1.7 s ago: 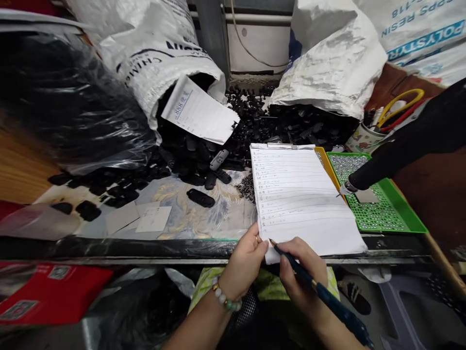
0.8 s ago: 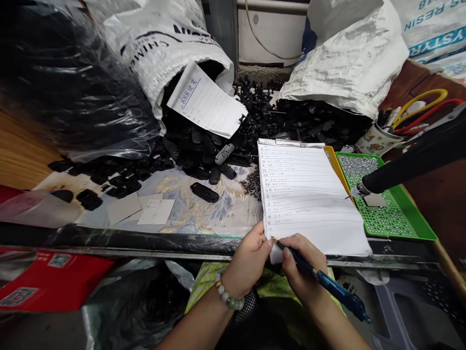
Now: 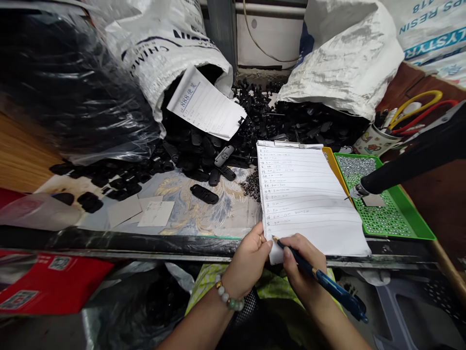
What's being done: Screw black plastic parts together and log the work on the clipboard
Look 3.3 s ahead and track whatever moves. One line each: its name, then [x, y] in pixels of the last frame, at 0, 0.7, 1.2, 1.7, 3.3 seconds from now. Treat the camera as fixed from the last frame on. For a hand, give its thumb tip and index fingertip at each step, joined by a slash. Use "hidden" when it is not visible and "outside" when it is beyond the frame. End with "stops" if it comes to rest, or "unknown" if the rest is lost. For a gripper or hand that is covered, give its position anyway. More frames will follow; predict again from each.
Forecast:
blue pen: [319, 276] [313, 279] [392, 279] [323, 285] [308, 253]
left hand: [281, 240]/[281, 217] [282, 244]/[281, 216] [281, 245]/[278, 215] [281, 244]/[280, 218] [153, 217]/[139, 213]
right hand: [285, 252]/[280, 248] [282, 254]/[275, 251] [352, 249]/[346, 242] [289, 255]/[283, 248] [294, 250]/[294, 240]

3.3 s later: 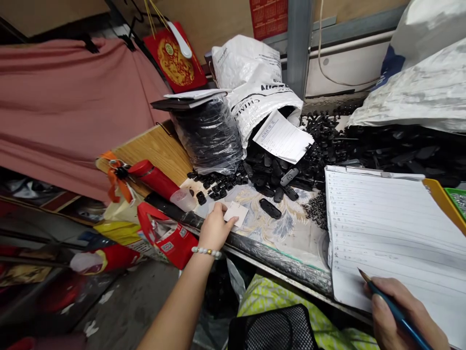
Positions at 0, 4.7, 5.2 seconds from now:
blue pen: [397, 313] outside outside
right hand: [372, 299]/[373, 286] [371, 287]/[366, 279] [379, 292]/[373, 282]

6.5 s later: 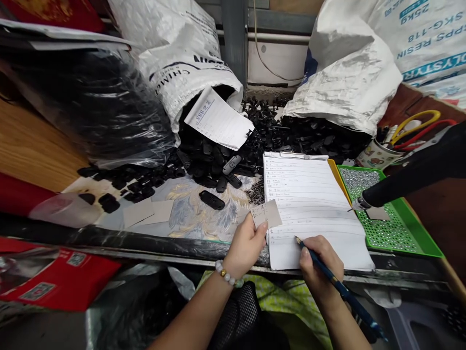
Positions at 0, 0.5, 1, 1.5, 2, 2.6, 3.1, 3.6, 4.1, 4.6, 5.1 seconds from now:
blue pen: [337, 285] [336, 281] [339, 284] [342, 285] [340, 285] [347, 280] [350, 279] [350, 281] [358, 285] [359, 287] [359, 290]
right hand: [307, 251]/[305, 249] [305, 251]/[304, 249] [308, 250]/[306, 249] [309, 250]/[307, 247] [312, 251]/[311, 249] [315, 249]/[314, 249] [318, 249]/[316, 249] [319, 248]/[316, 248] [324, 249]/[322, 248] stops

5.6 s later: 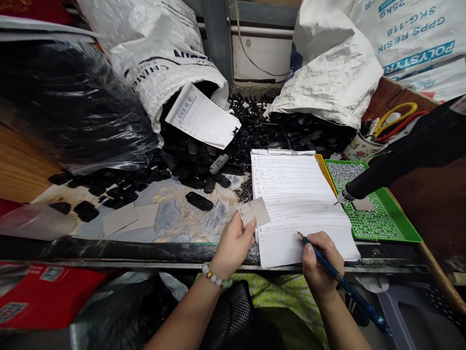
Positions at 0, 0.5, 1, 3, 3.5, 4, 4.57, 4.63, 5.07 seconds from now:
small cardboard card with handwriting: [254, 213] [253, 213] [252, 213] [264, 194] stops

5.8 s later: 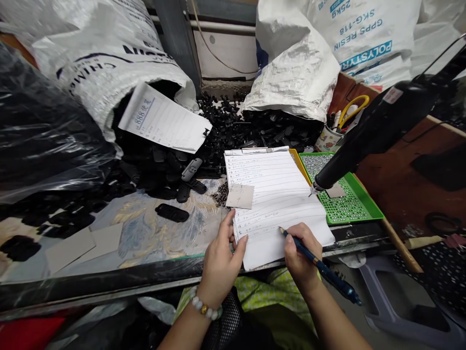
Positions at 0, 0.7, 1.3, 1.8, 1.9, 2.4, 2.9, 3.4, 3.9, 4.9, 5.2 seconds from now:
blue pen: [317, 262] [316, 261] [316, 262] [324, 266] [326, 266] [322, 266] [314, 262] [304, 253] [304, 253] [303, 250] [301, 247]
small cardboard card with handwriting: [240, 196] [240, 196] [240, 196] [240, 196] [240, 196] [240, 196] [240, 196] [240, 196] [240, 196] [212, 185] [214, 192]
left hand: [243, 235]/[233, 210] [243, 235]/[233, 210] [242, 235]/[233, 210] [242, 237]/[233, 211] [242, 238]/[232, 211] [233, 233]/[225, 210] [244, 225]/[233, 205] [243, 227]/[240, 213] [243, 226]/[238, 211] [207, 192]/[201, 196] [207, 195]/[199, 202]
right hand: [289, 237]/[287, 238] [290, 237]/[288, 239] [291, 236]/[289, 238] [295, 239]/[292, 238] [297, 239]/[296, 235] [293, 236]/[298, 228] [285, 238]/[282, 233] [278, 234]/[275, 230] [279, 233]/[276, 229] [282, 235]/[279, 229] [283, 235]/[279, 229]

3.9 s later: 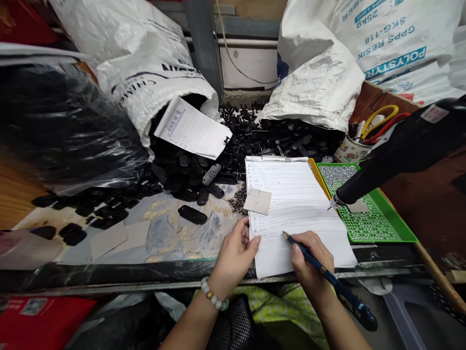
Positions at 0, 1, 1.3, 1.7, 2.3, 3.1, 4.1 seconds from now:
blue pen: [324, 272] [322, 269] [320, 265] [315, 260] [317, 262] [320, 264] [324, 269]
small cardboard card with handwriting: [258, 201] [230, 192] [232, 199] [234, 201] stops
left hand: [259, 236]/[254, 219] [226, 199]/[220, 202] [227, 202]/[219, 208] [228, 204]/[221, 209] [225, 193]/[234, 181] [232, 178]/[247, 171] [233, 182]/[248, 179]

